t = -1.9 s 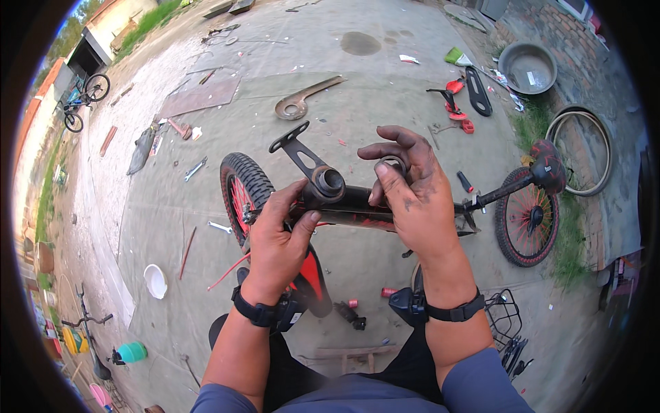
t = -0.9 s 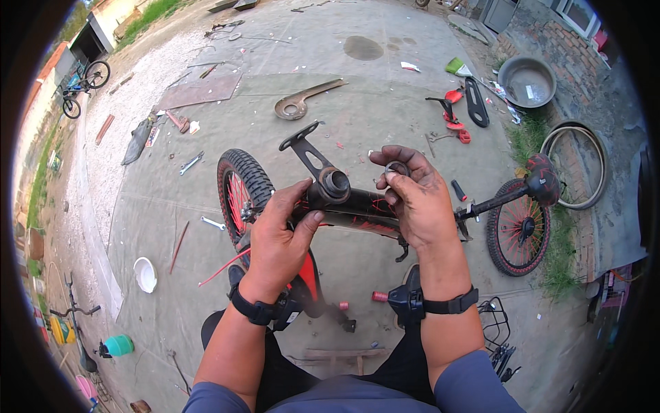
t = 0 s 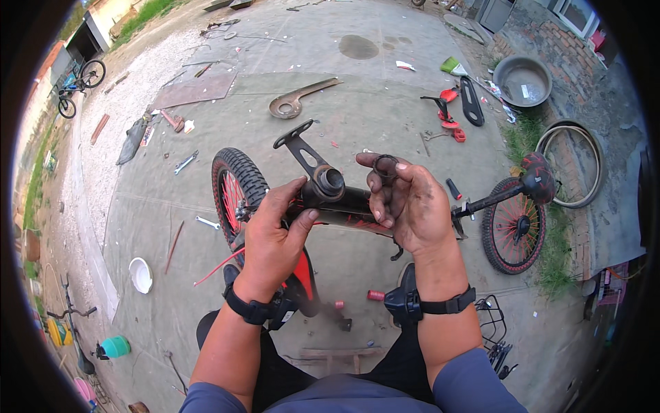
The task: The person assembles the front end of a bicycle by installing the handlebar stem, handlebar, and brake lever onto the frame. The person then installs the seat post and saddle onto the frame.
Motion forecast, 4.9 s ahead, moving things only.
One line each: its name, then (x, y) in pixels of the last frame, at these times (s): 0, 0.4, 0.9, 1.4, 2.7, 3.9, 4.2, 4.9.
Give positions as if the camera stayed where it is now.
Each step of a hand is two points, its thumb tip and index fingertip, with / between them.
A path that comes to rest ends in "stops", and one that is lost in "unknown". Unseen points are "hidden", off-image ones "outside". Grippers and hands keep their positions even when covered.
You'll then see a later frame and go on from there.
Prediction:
metal headset ring: (386, 166) (383, 163) (343, 178) stops
black and red bicycle frame: (357, 210) (356, 209) (351, 214) (348, 215) stops
right hand: (402, 160)/(363, 159) (402, 161)/(364, 154) (337, 200)/(342, 161) (323, 192)/(335, 163) (332, 191)/(344, 166) (333, 189)/(346, 170) (332, 189)/(344, 168) (333, 193)/(338, 163)

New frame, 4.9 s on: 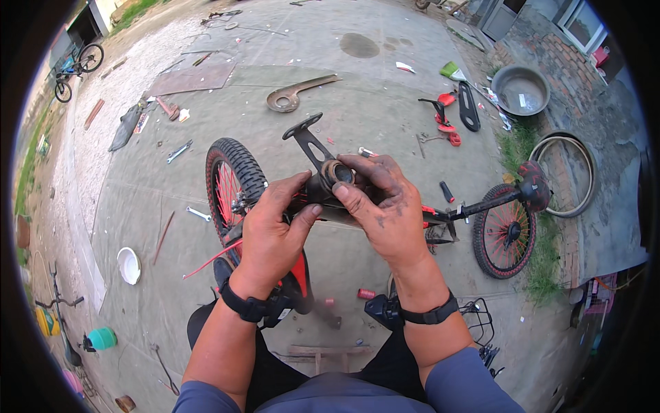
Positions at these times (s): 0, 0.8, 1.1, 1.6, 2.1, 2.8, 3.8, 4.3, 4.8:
right hand: (337, 189)/(342, 159) (338, 191)/(344, 157) (337, 191)/(343, 158) (334, 191)/(343, 162) (337, 189)/(350, 164) (346, 192)/(344, 164) (349, 190)/(348, 170) (350, 189)/(347, 169) (347, 194)/(347, 165)

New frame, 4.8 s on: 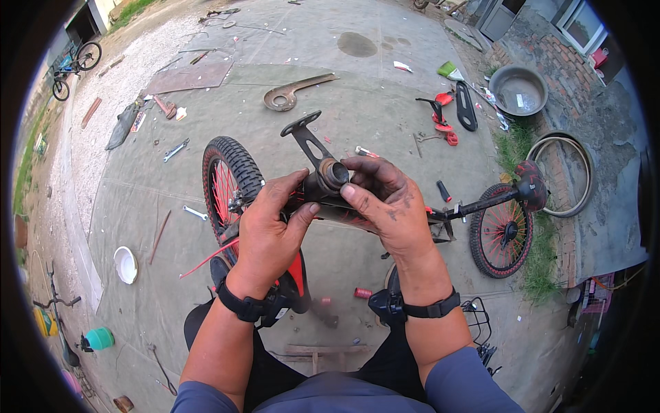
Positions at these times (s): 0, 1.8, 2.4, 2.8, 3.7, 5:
metal headset ring: (339, 172) (339, 172) (342, 159) (342, 161) (340, 165) (351, 170)
left hand: (316, 208)/(303, 172) (315, 208)/(304, 172) (317, 197)/(305, 165) (306, 192)/(300, 161) (316, 202)/(305, 169) (315, 205)/(304, 170)
right hand: (345, 192)/(345, 164) (344, 190)/(342, 164) (346, 178)/(346, 155) (351, 178)/(338, 154) (344, 183)/(344, 155) (351, 185)/(352, 154)

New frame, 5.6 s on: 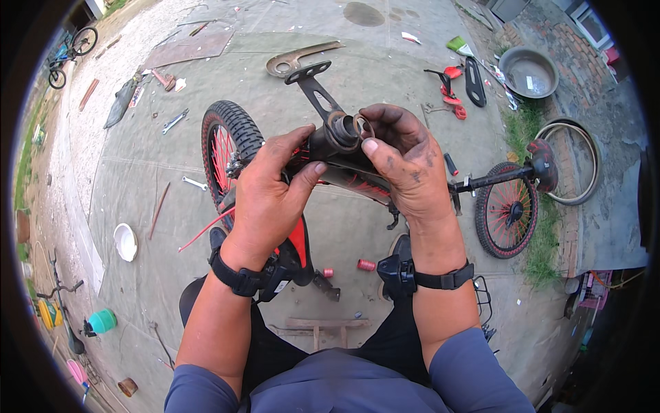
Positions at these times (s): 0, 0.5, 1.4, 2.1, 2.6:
left hand: (320, 168)/(310, 129) (305, 107)/(296, 93) (310, 85)/(321, 67) (310, 79)/(320, 65) (328, 73)/(334, 71)

